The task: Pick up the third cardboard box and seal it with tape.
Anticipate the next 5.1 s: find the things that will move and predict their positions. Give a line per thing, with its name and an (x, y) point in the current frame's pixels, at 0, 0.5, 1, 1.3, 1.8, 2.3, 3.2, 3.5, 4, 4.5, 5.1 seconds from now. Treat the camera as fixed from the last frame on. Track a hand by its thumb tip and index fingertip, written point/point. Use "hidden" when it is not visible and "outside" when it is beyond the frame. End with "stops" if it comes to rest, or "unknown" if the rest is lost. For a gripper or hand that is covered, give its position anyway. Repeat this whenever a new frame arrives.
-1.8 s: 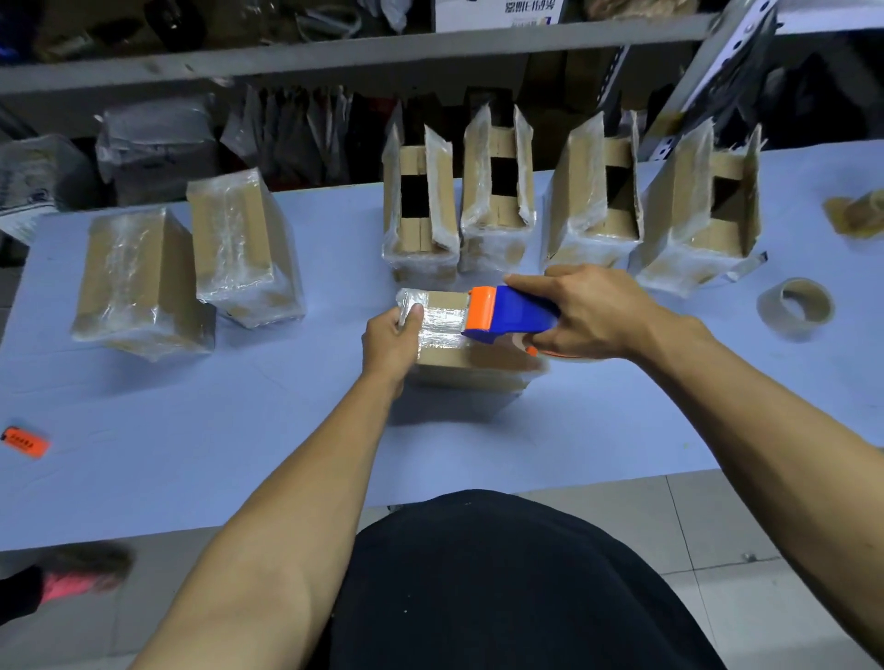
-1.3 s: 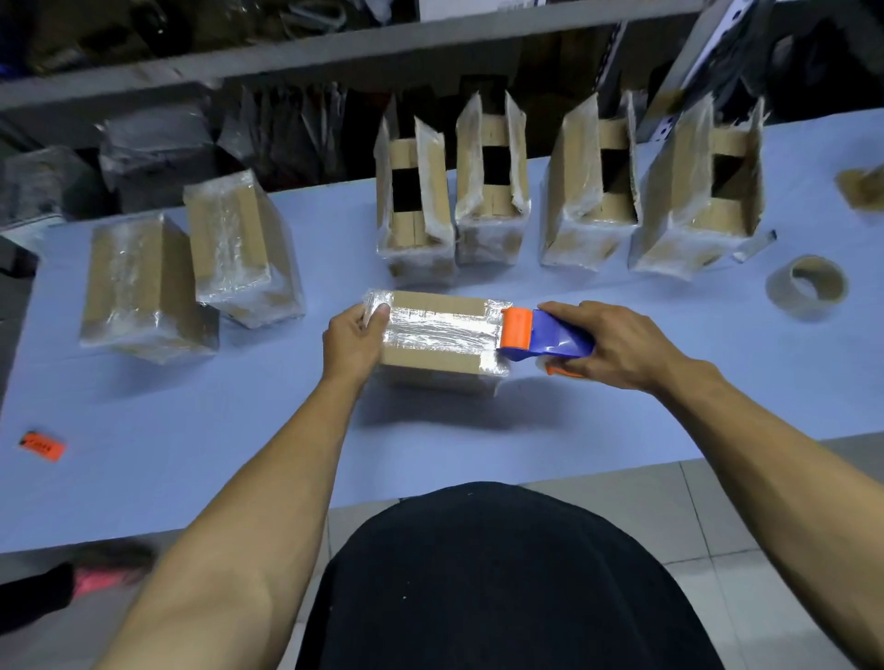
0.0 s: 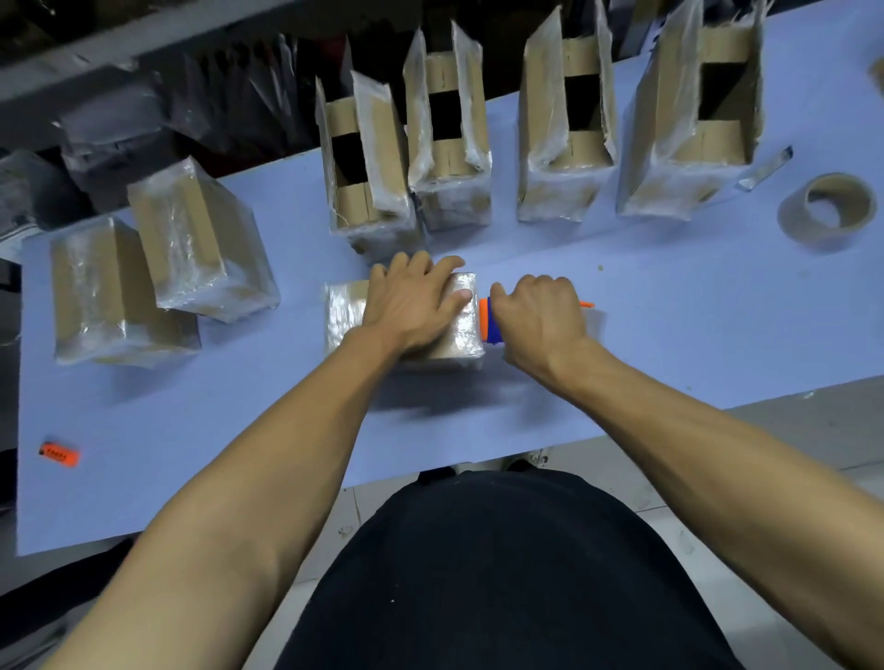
small cardboard box: (403, 323) (460, 386) (458, 390) (458, 390) (458, 390) (458, 390) (451, 379) (450, 378) (442, 382) (394, 338) (391, 342)
orange and blue tape dispenser: (506, 321) (513, 275) (480, 254) (473, 252) (464, 260) (547, 288) (566, 306) (520, 302) (535, 290) (531, 306) (531, 306)
left hand: (462, 286)/(456, 260) (431, 306)/(430, 305) (426, 225)/(450, 247) (420, 239)/(437, 252) (415, 251)/(433, 269) (379, 298)/(391, 313) (445, 292)/(445, 311) (451, 290)/(445, 299) (421, 302)/(413, 298) (372, 276)/(377, 272) (369, 272)/(370, 265)
right hand: (518, 325)/(510, 309) (522, 303)/(533, 245) (488, 284)/(496, 209) (466, 289)/(481, 202) (479, 290)/(474, 205) (557, 313)/(549, 256) (573, 332)/(565, 279) (545, 311)/(530, 283) (524, 307)/(519, 278) (437, 264)/(430, 276) (412, 265)/(417, 240)

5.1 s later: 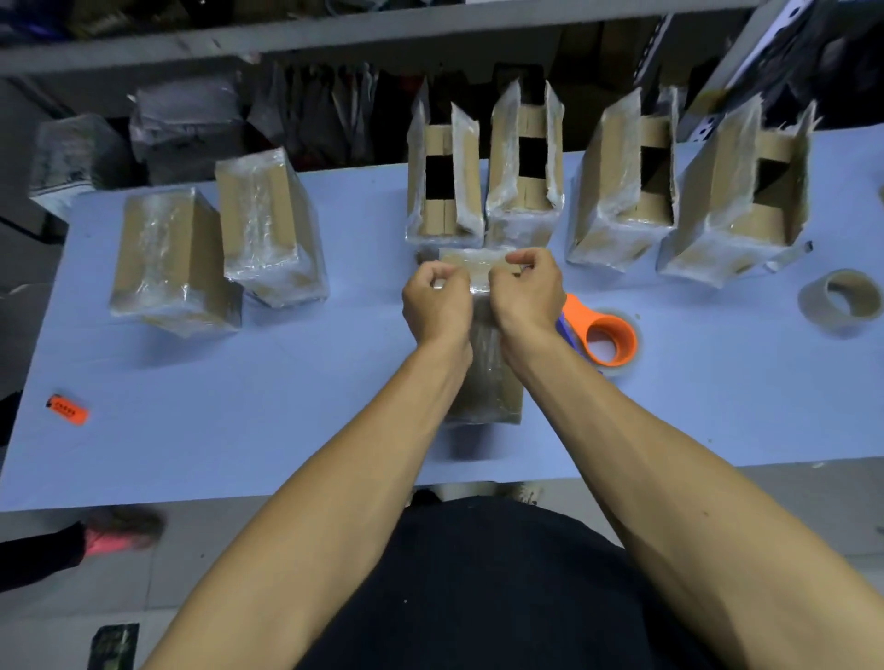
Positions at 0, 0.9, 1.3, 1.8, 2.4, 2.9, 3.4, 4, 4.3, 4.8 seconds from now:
small cardboard box: (482, 338) (461, 361) (480, 400) (490, 397) (495, 405) (495, 405) (495, 402) (492, 397) (499, 395) (488, 402)
orange and blue tape dispenser: (594, 333) (594, 333) (594, 333) (584, 326) (564, 267) (570, 296) (578, 322) (598, 340) (553, 322) (568, 332)
left hand: (456, 275)/(461, 269) (422, 331)/(404, 306) (468, 339)/(457, 322) (479, 330)/(473, 326) (518, 222)/(531, 247) (434, 284)/(441, 294) (458, 317)/(455, 333) (499, 311)/(488, 329) (503, 311)/(492, 323) (473, 331)/(450, 322)
right hand: (497, 276)/(504, 255) (506, 325)/(516, 308) (487, 329)/(485, 319) (585, 359)/(588, 333) (550, 306)/(584, 266) (572, 331)/(594, 296) (576, 352)/(605, 324) (608, 367)/(626, 338) (583, 329)/(574, 307) (568, 357)/(571, 313)

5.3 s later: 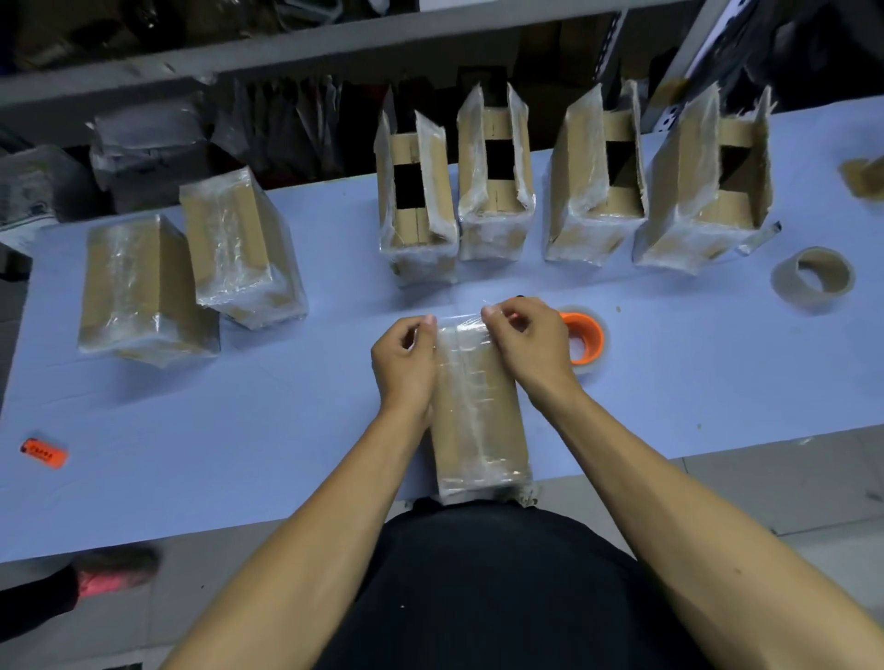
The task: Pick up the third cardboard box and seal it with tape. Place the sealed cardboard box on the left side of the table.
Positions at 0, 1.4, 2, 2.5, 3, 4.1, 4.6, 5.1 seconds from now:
small cardboard box: (477, 406) (450, 356) (431, 388) (341, 294) (320, 244) stops
small cardboard box: (417, 198) (417, 198) (417, 198) (417, 198) (417, 198) (418, 230) (408, 235) (418, 352)
left hand: (430, 317)/(439, 326) (408, 276)/(427, 283) (416, 382)/(409, 356) (317, 292)/(302, 278) (296, 234)/(270, 229) (407, 296)/(413, 261) (426, 271)/(370, 245) (382, 385)/(390, 326)
right hand: (488, 307)/(486, 324) (456, 332)/(485, 270) (449, 378)/(453, 348) (353, 275)/(357, 274) (334, 249)/(350, 241) (450, 255)/(451, 246) (430, 267)/(439, 256) (439, 288)/(460, 285)

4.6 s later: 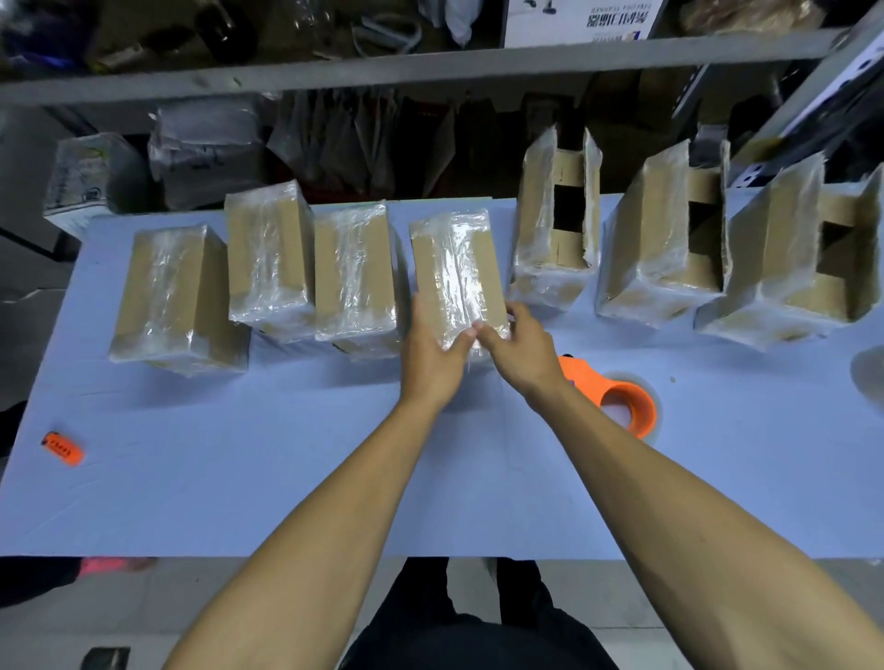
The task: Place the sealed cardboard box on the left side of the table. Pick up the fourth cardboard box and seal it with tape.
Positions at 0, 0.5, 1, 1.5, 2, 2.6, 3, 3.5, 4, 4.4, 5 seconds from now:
small cardboard box: (459, 280) (455, 409) (469, 405) (475, 409) (512, 401) (512, 422) stops
orange and blue tape dispenser: (606, 397) (606, 397) (601, 393) (594, 356) (563, 326) (515, 342) (519, 345) (526, 345) (525, 344) (497, 353) (527, 362)
left hand: (474, 325)/(418, 288) (413, 445)/(429, 380) (426, 395)/(398, 365) (436, 397)/(419, 376) (472, 379)/(459, 361) (447, 338)/(467, 362) (476, 340)/(490, 365) (483, 371)/(497, 385) (485, 373)/(500, 370) (450, 379)/(467, 378) (395, 350)/(404, 377)
right hand: (479, 321)/(489, 307) (487, 346)/(508, 341) (577, 380)/(574, 391) (608, 390)/(619, 373) (590, 388)/(611, 354) (523, 395)/(531, 353) (526, 401)/(538, 362) (532, 405)/(538, 357) (527, 403)/(537, 358) (508, 410)/(514, 365) (536, 413)/(533, 364)

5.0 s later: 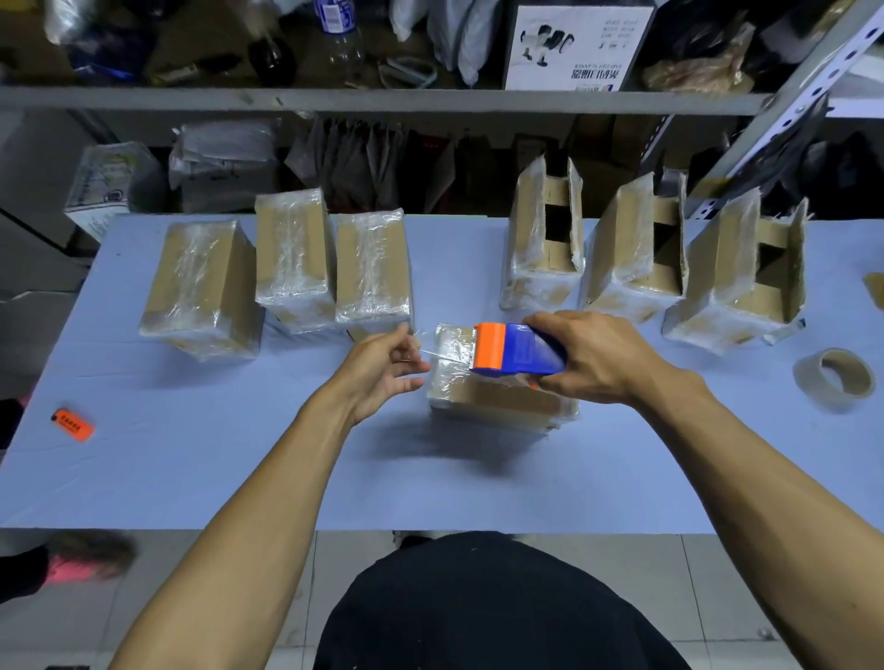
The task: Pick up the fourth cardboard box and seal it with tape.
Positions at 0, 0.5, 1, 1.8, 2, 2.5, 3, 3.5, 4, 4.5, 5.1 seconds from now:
small cardboard box: (501, 385) (498, 383) (502, 386) (507, 376) (507, 376) (506, 375) (511, 370) (508, 370) (513, 432) (539, 461) (539, 461)
orange and blue tape dispenser: (518, 349) (505, 344) (506, 349) (575, 365) (607, 381) (614, 395) (614, 402) (606, 396) (622, 371) (625, 362) (609, 358)
left hand: (407, 327)/(416, 348) (430, 352)/(432, 358) (409, 352)/(425, 362) (445, 338)/(451, 358) (443, 338)/(441, 361) (448, 344)/(416, 318) (567, 366)/(554, 329) (565, 368)/(555, 342) (553, 361)/(536, 338) (543, 334)/(536, 328) (552, 328)/(562, 340)
right hand: (529, 376)/(526, 336) (516, 369)/(519, 334) (518, 370)/(518, 338) (585, 387)/(581, 340) (614, 406)/(609, 358) (615, 418)/(612, 373) (616, 427)/(625, 398) (621, 413)/(619, 384) (637, 399)/(648, 375) (622, 392)/(634, 355) (610, 388)/(620, 346)

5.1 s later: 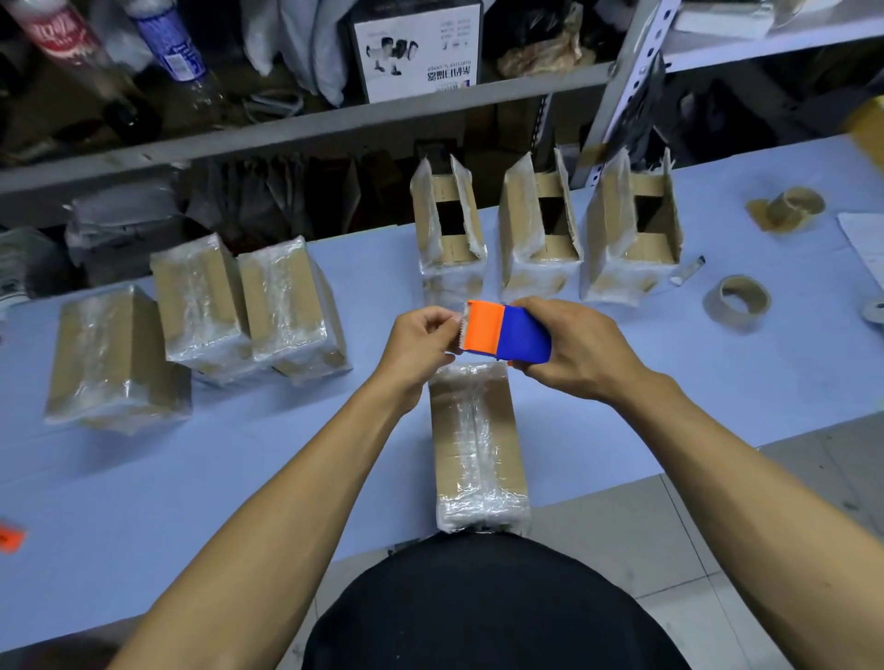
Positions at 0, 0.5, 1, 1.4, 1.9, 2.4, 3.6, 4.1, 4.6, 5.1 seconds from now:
small cardboard box: (478, 448) (478, 448) (478, 448) (473, 440) (478, 437) (473, 446) (435, 377) (439, 375) (424, 365) (430, 407)
orange and blue tape dispenser: (506, 333) (543, 354) (542, 363) (566, 362) (539, 352) (532, 362) (542, 381) stops
left hand: (454, 318)/(464, 327) (398, 367)/(405, 368) (415, 374)/(420, 384) (464, 361)/(453, 364) (471, 357)/(458, 360) (459, 361)/(450, 364) (402, 349)/(393, 332) (401, 303)/(413, 306) (360, 336)/(357, 356) (390, 417)/(367, 422)
right hand: (517, 361)/(517, 319) (550, 379)/(556, 348) (541, 390)/(558, 361) (569, 389)/(579, 361) (557, 359)/(550, 334) (541, 383)/(541, 349) (469, 322)/(472, 314) (438, 303)/(455, 290) (463, 357)/(490, 345) (471, 349)/(478, 336)

